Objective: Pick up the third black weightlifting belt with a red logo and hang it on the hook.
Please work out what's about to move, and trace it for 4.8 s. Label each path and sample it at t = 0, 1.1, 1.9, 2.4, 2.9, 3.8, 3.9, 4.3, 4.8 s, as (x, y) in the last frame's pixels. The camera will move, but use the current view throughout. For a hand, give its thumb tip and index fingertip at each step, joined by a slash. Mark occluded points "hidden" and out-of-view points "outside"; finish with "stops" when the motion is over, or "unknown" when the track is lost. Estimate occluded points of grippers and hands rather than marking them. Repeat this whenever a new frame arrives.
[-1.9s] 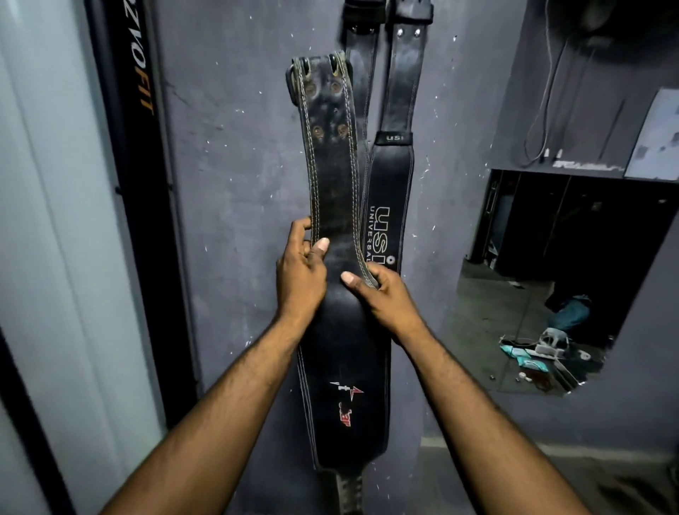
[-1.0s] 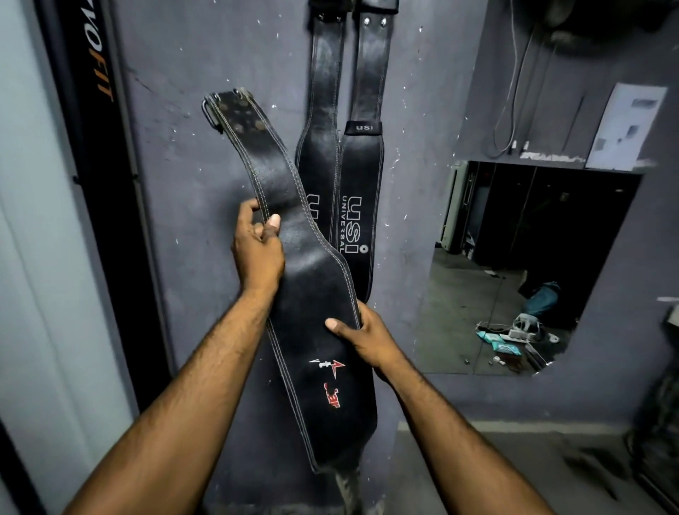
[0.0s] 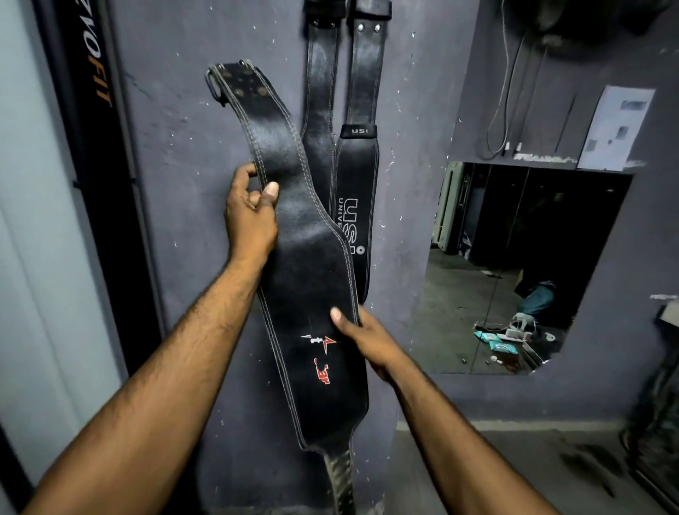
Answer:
black weightlifting belt with red logo: (311, 313) (317, 312) (309, 305) (309, 321) (306, 382) (262, 395) (256, 381) (263, 297) (281, 188)
left hand: (272, 184)/(266, 173) (304, 267)/(300, 233) (283, 326)/(286, 308) (283, 281)/(294, 281) (304, 239)/(306, 244) (271, 232)/(257, 204) (270, 224)/(258, 193) (273, 137)/(255, 96) outside
right hand: (331, 314)/(328, 307) (334, 173)/(352, 154) (332, 178)/(347, 157) (328, 206)/(340, 188) (317, 222)/(320, 224) (277, 248)/(297, 194) (277, 241)/(298, 187) (287, 159)/(308, 96) (296, 12)/outside

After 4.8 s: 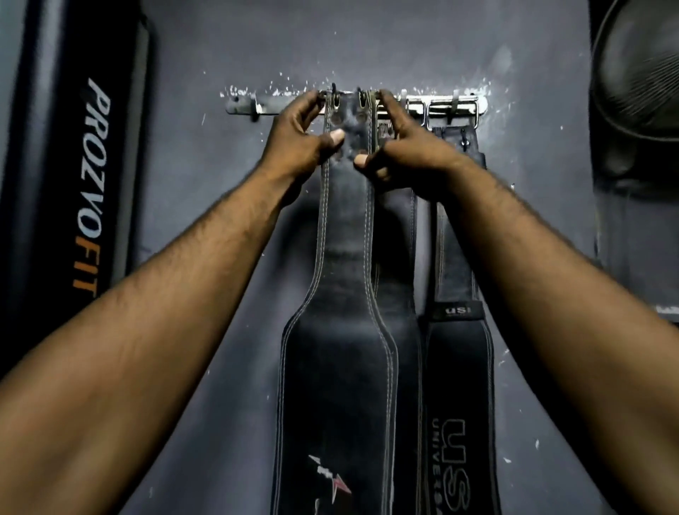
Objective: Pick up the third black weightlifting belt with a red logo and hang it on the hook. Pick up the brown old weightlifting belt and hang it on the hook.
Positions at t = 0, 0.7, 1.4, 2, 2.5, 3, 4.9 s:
black weightlifting belt with red logo: (335, 409) (347, 389) (340, 395) (333, 400) (341, 402) (344, 404) hidden
left hand: (334, 143)/(317, 100) (343, 164)/(333, 130) (321, 340)/(320, 306) (318, 375)/(298, 330) (318, 448)/(296, 389) (322, 483)/(289, 410) unknown
right hand: (367, 170)/(384, 97) (361, 174)/(376, 118) (351, 349)/(365, 314) (345, 391)/(373, 356) (346, 459)/(375, 405) (345, 497)/(379, 434) unknown

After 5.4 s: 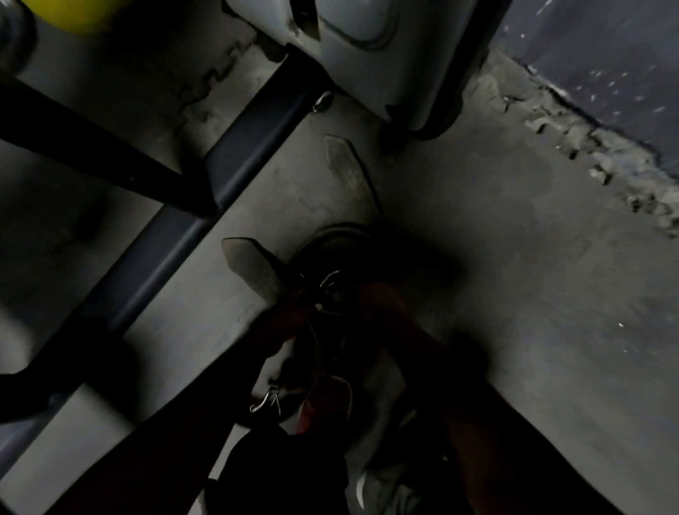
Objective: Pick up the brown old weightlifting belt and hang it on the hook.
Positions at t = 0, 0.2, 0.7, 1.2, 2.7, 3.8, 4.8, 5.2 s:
worn brown weightlifting belt: (450, 263) (574, 275) hidden hidden hidden hidden hidden hidden

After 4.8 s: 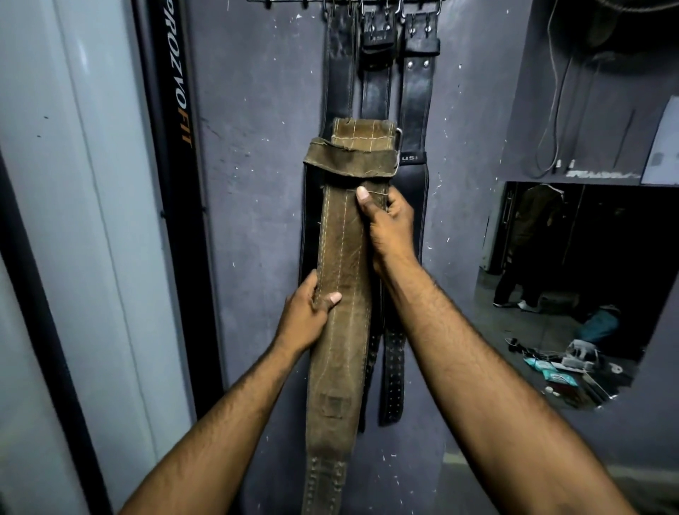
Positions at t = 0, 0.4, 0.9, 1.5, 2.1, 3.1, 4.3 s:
worn brown weightlifting belt: (341, 340) (348, 328) (344, 368) (353, 393) (366, 405) (328, 291) (318, 200)
left hand: (338, 293)/(336, 272) (342, 333)/(344, 312) (343, 261)/(348, 256) (340, 265)/(341, 238) (349, 267)/(334, 229) (302, 142)/(293, 130) (294, 37)/(279, 17)
right hand: (358, 194)/(360, 192) (366, 186)/(368, 183) (361, 224)/(362, 220) (372, 265)/(383, 239) (381, 277)/(381, 235) (318, 148)/(334, 117) (308, 46)/(322, 16)

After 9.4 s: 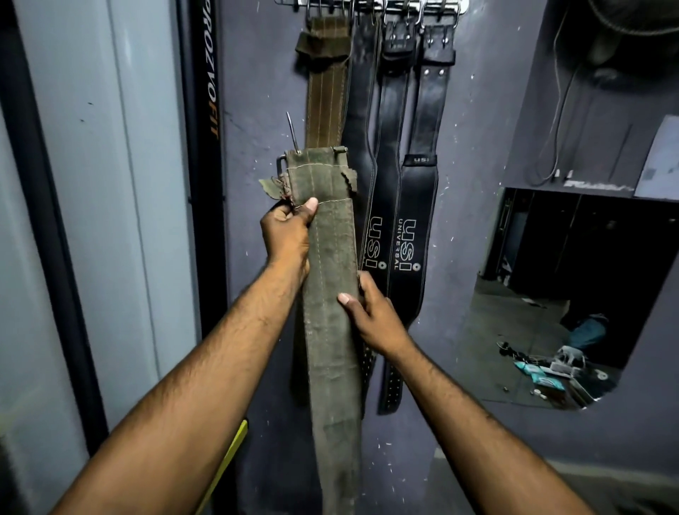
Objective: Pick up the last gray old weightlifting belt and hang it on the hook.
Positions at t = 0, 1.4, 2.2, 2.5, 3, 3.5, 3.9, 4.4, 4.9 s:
worn gray weightlifting belt: (333, 350) (326, 326) (341, 349) (340, 353) (343, 354) (349, 351) (344, 346) (338, 350) (322, 399)
left hand: (318, 207)/(317, 204) (306, 172)/(306, 173) (347, 255)/(353, 238) (345, 267)/(343, 250) (337, 312)/(338, 289) (336, 352)/(336, 339) (336, 370)/(332, 359) (331, 402)/(331, 391) (290, 236)/(315, 242)
right hand: (341, 293)/(343, 277) (340, 407)/(337, 400) (373, 196)/(381, 182) (373, 194)/(381, 182) (379, 196)/(387, 182) (375, 198)/(380, 187) (368, 195)/(374, 181) (368, 195)/(376, 180) (349, 244)/(351, 227)

